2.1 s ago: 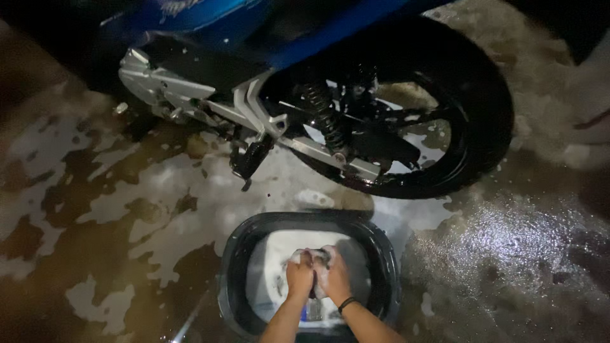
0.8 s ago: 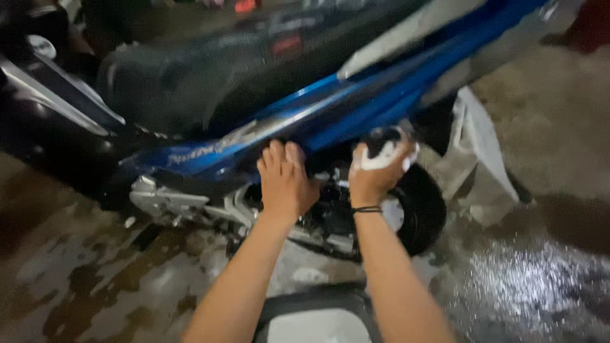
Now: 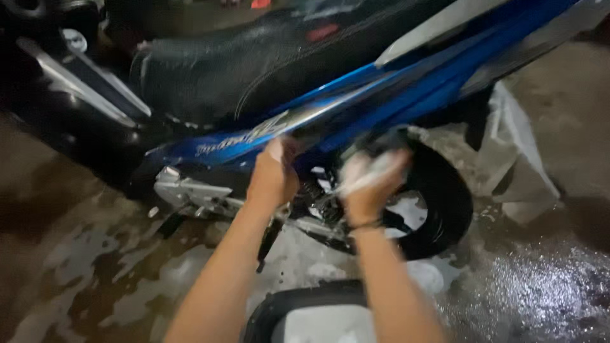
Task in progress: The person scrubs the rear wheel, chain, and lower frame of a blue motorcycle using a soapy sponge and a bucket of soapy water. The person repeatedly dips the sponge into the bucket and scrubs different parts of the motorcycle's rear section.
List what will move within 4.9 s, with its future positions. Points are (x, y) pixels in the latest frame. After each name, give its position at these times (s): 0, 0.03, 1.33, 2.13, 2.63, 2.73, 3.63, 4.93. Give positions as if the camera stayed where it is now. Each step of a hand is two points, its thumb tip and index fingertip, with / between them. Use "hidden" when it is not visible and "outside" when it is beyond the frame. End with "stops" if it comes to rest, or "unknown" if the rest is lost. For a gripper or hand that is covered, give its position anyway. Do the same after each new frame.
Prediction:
black sponge: (374, 155) (391, 142) (271, 186) (237, 191) (301, 272) (310, 305) outside (309, 182)
left hand: (286, 164)/(293, 144) (282, 164)/(286, 144) (280, 223)/(274, 211) (271, 233)/(260, 223) (278, 250)/(276, 233) (296, 286)/(298, 268) outside (276, 255)/(266, 220)
right hand: (356, 162)/(372, 144) (371, 156)/(388, 139) (270, 197)/(261, 188) (223, 202)/(222, 192) (305, 300)/(284, 269) (311, 331)/(305, 290) outside/(345, 342) (298, 195)/(298, 180)

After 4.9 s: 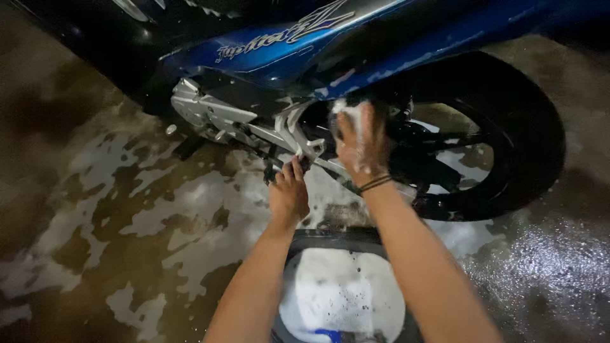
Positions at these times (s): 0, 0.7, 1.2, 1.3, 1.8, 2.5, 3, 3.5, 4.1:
black sponge: (355, 116) (364, 122) (354, 123) (354, 127) (367, 114) (356, 121) (367, 134) (439, 118) (393, 143)
right hand: (338, 132)/(342, 112) (350, 121)/(373, 113) (358, 146)/(340, 130) (350, 151)/(335, 135) (350, 115)/(409, 92) (330, 130)/(379, 117) (330, 144)/(391, 118) (409, 117)/(437, 103) (381, 146)/(389, 138)

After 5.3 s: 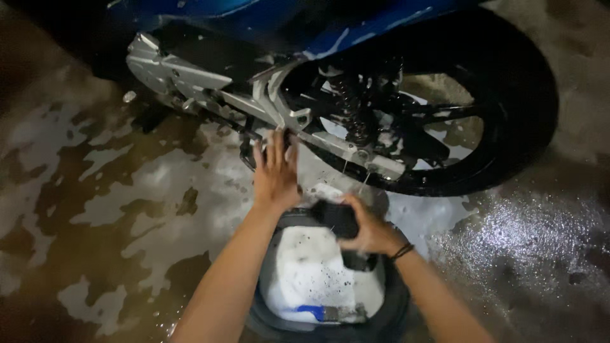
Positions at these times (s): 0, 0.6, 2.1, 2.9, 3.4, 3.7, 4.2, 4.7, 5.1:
black sponge: (338, 220) (317, 276) (424, 107) (400, 51) (356, 65) (340, 80) (262, 86) (275, 106) (272, 83)
left hand: (299, 177)/(294, 131) (306, 291)/(311, 258) (385, 95)/(384, 70) (337, 94)/(339, 89) (309, 84)/(328, 81) (293, 122)/(310, 106) (269, 130)/(282, 131) (265, 147)/(273, 149) (261, 142)/(270, 141)
right hand: (338, 241)/(339, 195) (327, 293)/(323, 264) (439, 106)/(470, 90) (393, 41)/(417, 41) (346, 78)/(367, 47) (305, 94)/(301, 71) (253, 102)/(246, 103) (265, 113)/(259, 106) (264, 96)/(257, 86)

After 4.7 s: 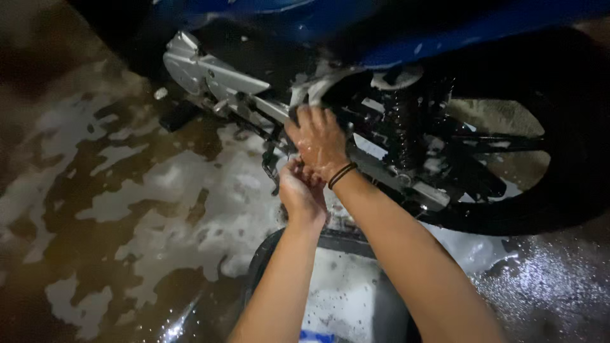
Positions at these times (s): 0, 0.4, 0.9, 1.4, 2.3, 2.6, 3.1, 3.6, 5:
black sponge: (310, 118) (310, 94) (326, 131) (312, 146) (345, 271) (340, 285) (349, 293) (366, 257) outside
left hand: (293, 162)/(302, 164) (290, 156)/(300, 156) (277, 145)/(279, 140) (290, 162)/(299, 150) (354, 265)/(356, 262) (321, 292)/(334, 267) (339, 306)/(342, 282) (354, 252)/(366, 235) (518, 114)/(527, 132)
right hand: (298, 126)/(292, 117) (299, 107)/(293, 96) (314, 142)/(306, 125) (295, 147)/(300, 133) (347, 271)/(350, 247) (361, 307)/(341, 275) (363, 301)/(345, 286) (383, 271)/(374, 236) outside

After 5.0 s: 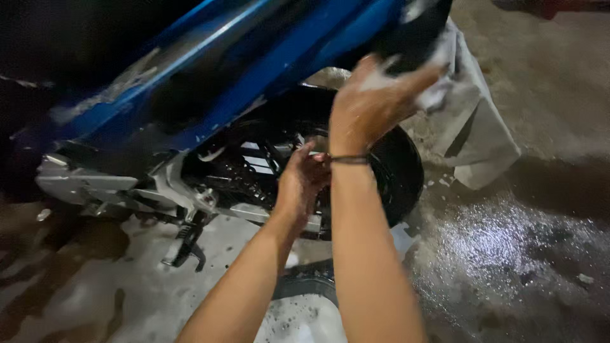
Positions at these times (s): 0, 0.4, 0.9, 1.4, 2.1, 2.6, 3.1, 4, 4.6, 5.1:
black sponge: (412, 50) (386, 91) (299, 133) (271, 133) (262, 128) (280, 199) (261, 204) (276, 296) (273, 332) outside
left hand: (308, 147)/(325, 155) (287, 159)/(302, 156) (256, 180)/(260, 172) (220, 169)/(227, 171) (206, 168)/(217, 173) (228, 182)/(227, 165) (233, 210)/(247, 199) (269, 279)/(272, 259) outside/(261, 311) outside/(273, 330)
right hand: (374, 44)/(444, 52) (361, 89)/(402, 93) (291, 130)/(334, 115) (266, 113)/(283, 92) (250, 130)/(287, 111) (280, 216)/(280, 182) (261, 212)/(241, 201) (285, 299)/(278, 287) (287, 342)/(266, 319) outside/(286, 331)

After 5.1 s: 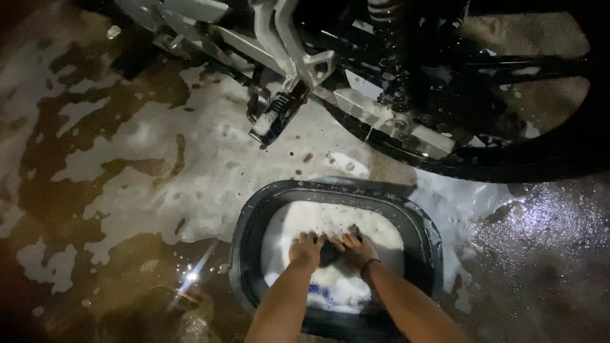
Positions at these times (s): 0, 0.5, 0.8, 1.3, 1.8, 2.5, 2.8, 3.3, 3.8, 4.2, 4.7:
black sponge: (329, 251) (332, 246) (338, 239) (352, 205) (490, 75) (455, 95) (471, 117) (449, 76) (416, 47) (425, 54) (389, 108)
left hand: (307, 267)/(322, 233) (320, 231)/(325, 227) (333, 222)/(336, 225) (332, 193)/(348, 189) (387, 139)/(370, 100) (392, 138)/(376, 91) (384, 136)/(375, 90) (384, 142)/(379, 89) (397, 151)/(384, 89) (393, 151)/(380, 91) (357, 101)/(373, 95)
right hand: (339, 261)/(333, 238) (337, 237)/(339, 216) (340, 219)/(344, 226) (338, 215)/(359, 185) (454, 114)/(508, 30) (434, 107)/(459, 61) (449, 135)/(474, 95) (441, 90)/(464, 34) (403, 44)/(410, 36) (436, 57)/(445, 49) (377, 139)/(414, 79)

